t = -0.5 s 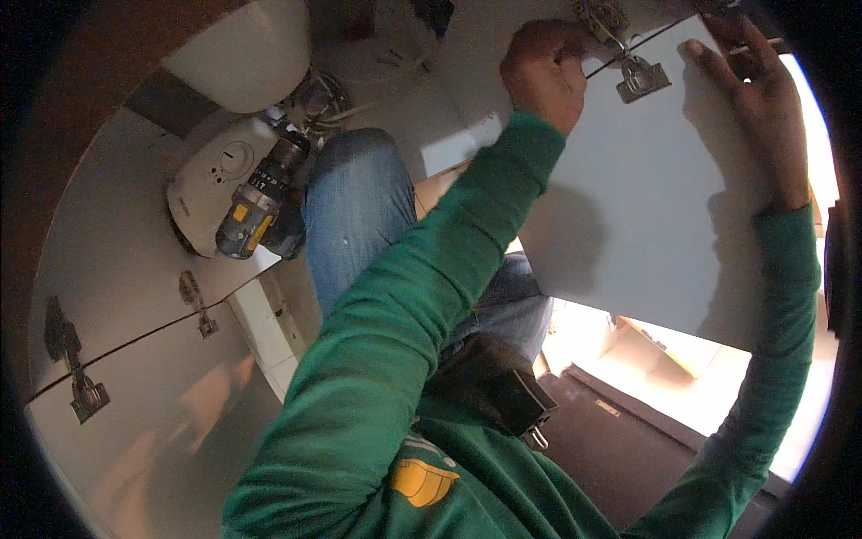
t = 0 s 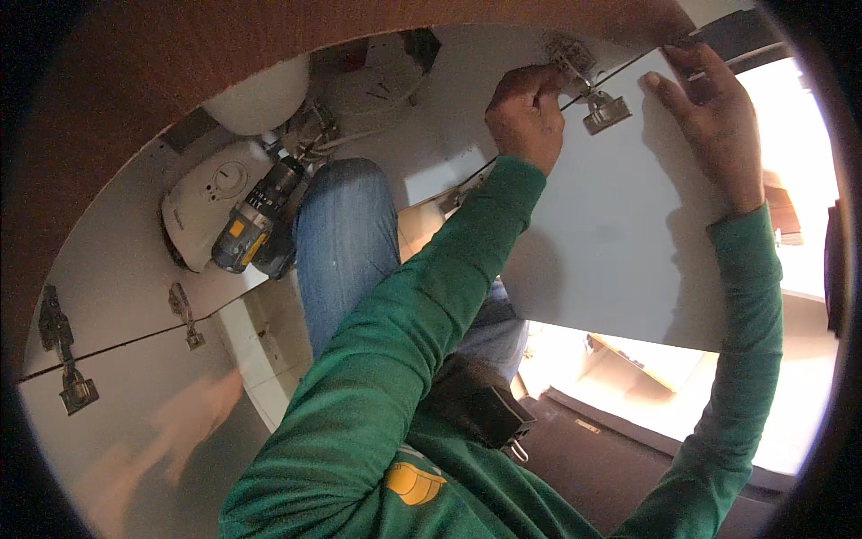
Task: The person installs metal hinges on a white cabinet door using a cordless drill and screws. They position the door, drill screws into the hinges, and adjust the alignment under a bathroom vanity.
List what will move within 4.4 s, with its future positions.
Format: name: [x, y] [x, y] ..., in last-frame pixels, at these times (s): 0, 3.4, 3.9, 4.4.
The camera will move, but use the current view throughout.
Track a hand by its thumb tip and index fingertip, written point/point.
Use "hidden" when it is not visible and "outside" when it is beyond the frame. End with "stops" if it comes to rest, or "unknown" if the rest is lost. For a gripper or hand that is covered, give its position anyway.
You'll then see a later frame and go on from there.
left hand: [547, 86]/[553, 72] [540, 84]/[539, 74] [549, 46]/[539, 34] [544, 34]/[537, 29]

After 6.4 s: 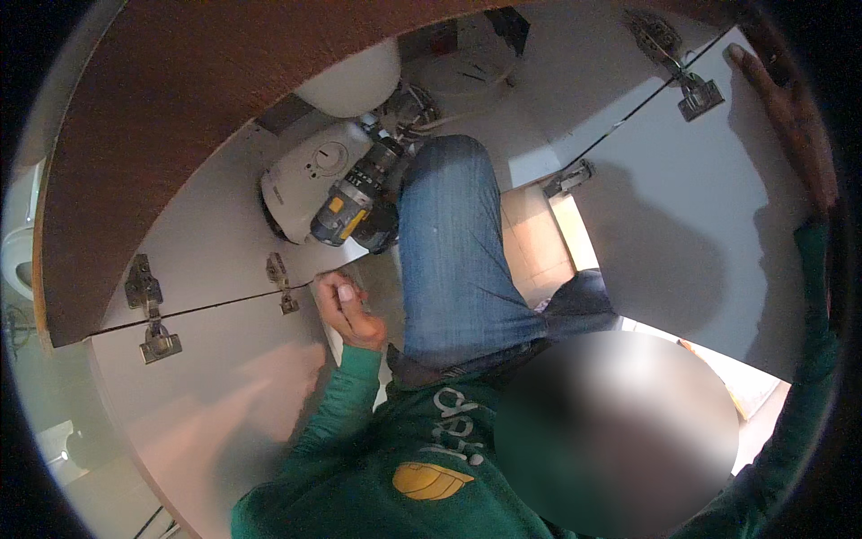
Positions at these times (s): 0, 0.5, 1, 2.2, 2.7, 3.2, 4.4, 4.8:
grey and yellow cordless drill: [356, 199] [345, 206] [352, 201] [353, 197] [439, 163] [489, 123] [488, 106] [485, 91]
left hand: [354, 282]/[351, 275] [368, 221]/[350, 213] [367, 222]/[352, 213] [373, 205]/[347, 189] [483, 196]/[492, 171] [546, 149]/[550, 132] [544, 140]/[556, 129] [537, 131]/[542, 117]

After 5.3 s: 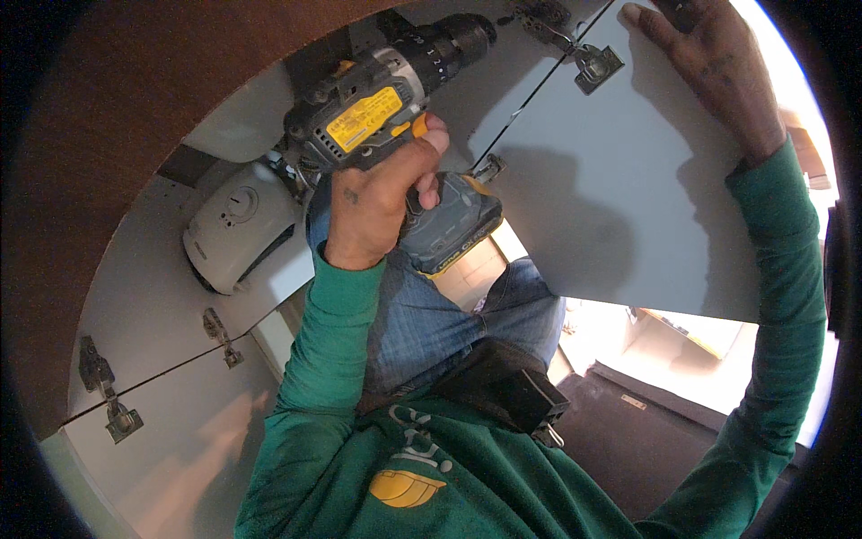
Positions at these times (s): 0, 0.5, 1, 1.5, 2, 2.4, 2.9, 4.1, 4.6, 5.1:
grey and yellow cordless drill: [377, 109] [370, 108] [364, 105] [366, 104] [364, 103] [364, 102] [364, 101] [387, 97] [413, 116] [408, 102]
left hand: [435, 145]/[438, 131] [425, 149]/[433, 138] [420, 140]/[427, 130] [420, 141]/[427, 128] [418, 142]/[425, 131] [418, 137]/[423, 127] [416, 138]/[426, 127] [429, 145]/[439, 132] [455, 157]/[451, 141] [446, 150]/[456, 130]

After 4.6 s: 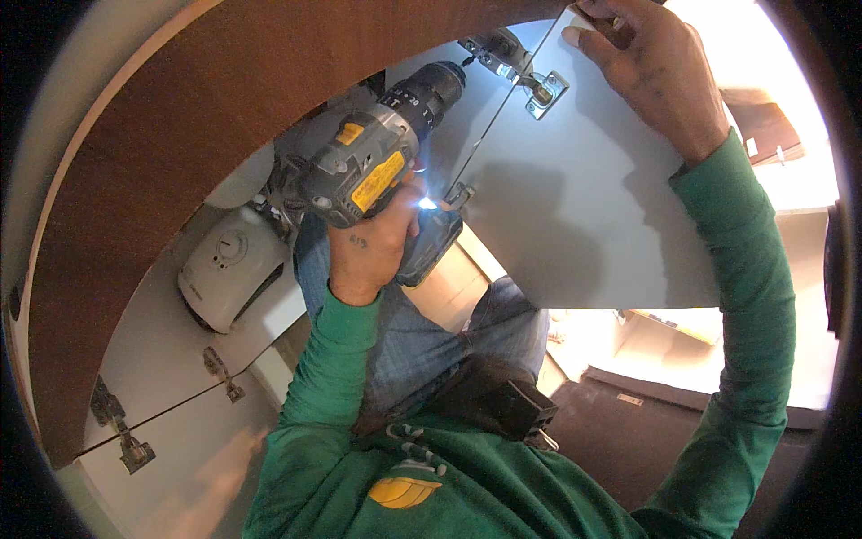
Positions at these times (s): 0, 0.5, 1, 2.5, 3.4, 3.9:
grey and yellow cordless drill: [380, 159] [373, 148] [345, 125] [331, 169] [364, 152] [363, 143]
left hand: [420, 193]/[416, 178] [411, 188]/[418, 169] [385, 156]/[382, 148] [380, 197]/[382, 178] [406, 190]/[406, 187] [415, 199]/[407, 171]

